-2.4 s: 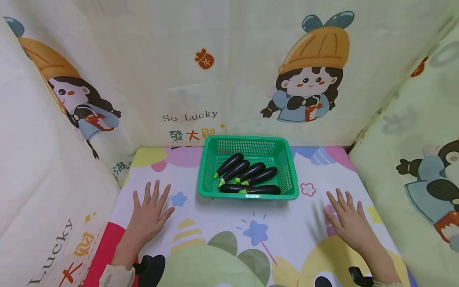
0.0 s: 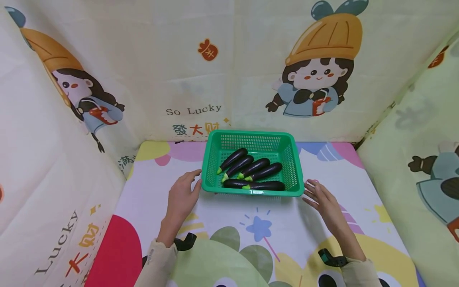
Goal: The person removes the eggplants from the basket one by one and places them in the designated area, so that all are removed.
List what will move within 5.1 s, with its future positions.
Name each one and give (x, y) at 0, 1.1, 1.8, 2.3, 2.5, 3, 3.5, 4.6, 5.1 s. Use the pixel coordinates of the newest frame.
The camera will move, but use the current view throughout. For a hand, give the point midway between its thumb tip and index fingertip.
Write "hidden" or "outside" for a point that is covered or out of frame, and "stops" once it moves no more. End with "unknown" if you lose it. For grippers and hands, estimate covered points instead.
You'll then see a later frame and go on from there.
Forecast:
left hand: (200, 177) (226, 175) (239, 177) (245, 179) (245, 180) (245, 181) (246, 184) (243, 185) (242, 185)
right hand: (314, 184) (301, 182) stops

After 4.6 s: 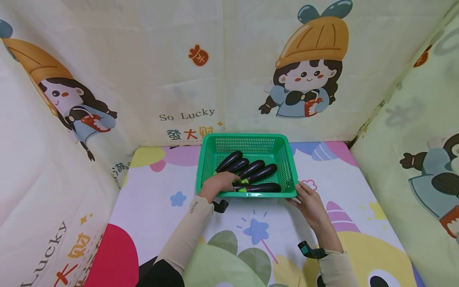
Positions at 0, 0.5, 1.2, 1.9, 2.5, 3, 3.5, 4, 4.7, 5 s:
dark purple eggplant: (235, 187) (236, 186) (239, 183) (243, 173) (239, 156) (229, 150) (212, 148) (200, 152) (192, 162) (190, 166)
left hand: (239, 188) (237, 188) (236, 183) (237, 175) (234, 161) (226, 155) (211, 152) (199, 155) (189, 167) (188, 170)

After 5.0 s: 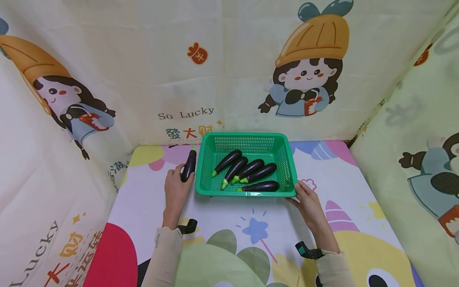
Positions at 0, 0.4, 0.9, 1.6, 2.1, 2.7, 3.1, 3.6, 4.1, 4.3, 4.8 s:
dark purple eggplant: (189, 165) (185, 170) (182, 174) (181, 175) (181, 176) (177, 179) stops
left hand: (187, 170) (184, 175) (181, 179) (179, 181) (177, 180) (179, 171) (188, 166) (213, 168) (238, 173) (245, 174) (256, 177)

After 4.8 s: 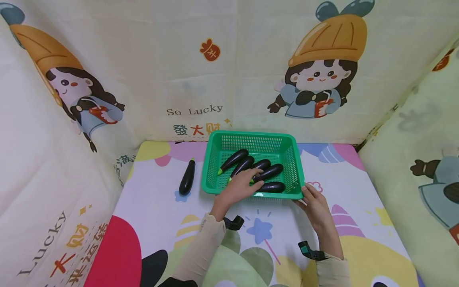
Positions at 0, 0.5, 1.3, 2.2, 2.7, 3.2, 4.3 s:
dark purple eggplant: (268, 187) (268, 187) (271, 187) (273, 189) (273, 189) (274, 189) (271, 178)
left hand: (264, 178) (273, 181) (277, 185) (280, 186) (279, 188) (277, 189) (273, 173)

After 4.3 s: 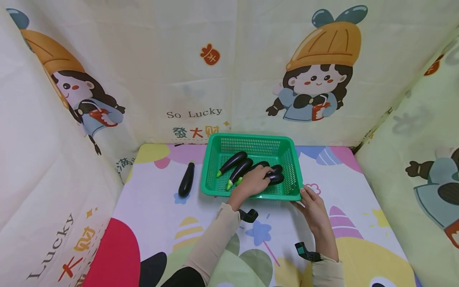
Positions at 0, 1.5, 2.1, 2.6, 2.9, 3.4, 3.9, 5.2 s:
dark purple eggplant: (270, 179) (232, 153) (212, 149) (196, 153) (185, 158) (179, 167) (178, 169) (177, 172)
left hand: (272, 174) (233, 150) (212, 147) (195, 151) (184, 155) (176, 162) (173, 167) (172, 169)

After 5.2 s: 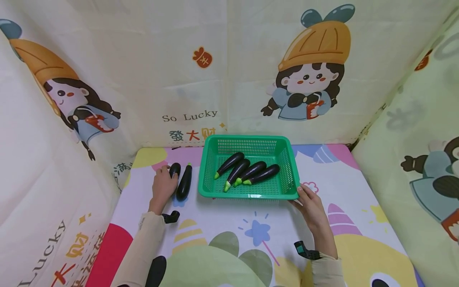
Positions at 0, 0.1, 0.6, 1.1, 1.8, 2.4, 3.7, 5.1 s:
dark purple eggplant: (229, 163) (229, 163) (229, 163) (229, 163) (229, 163) (229, 163) (232, 161) (229, 154)
left hand: (169, 172) (168, 171) (169, 162) (186, 149) (214, 142) (230, 145) (234, 161) (231, 148)

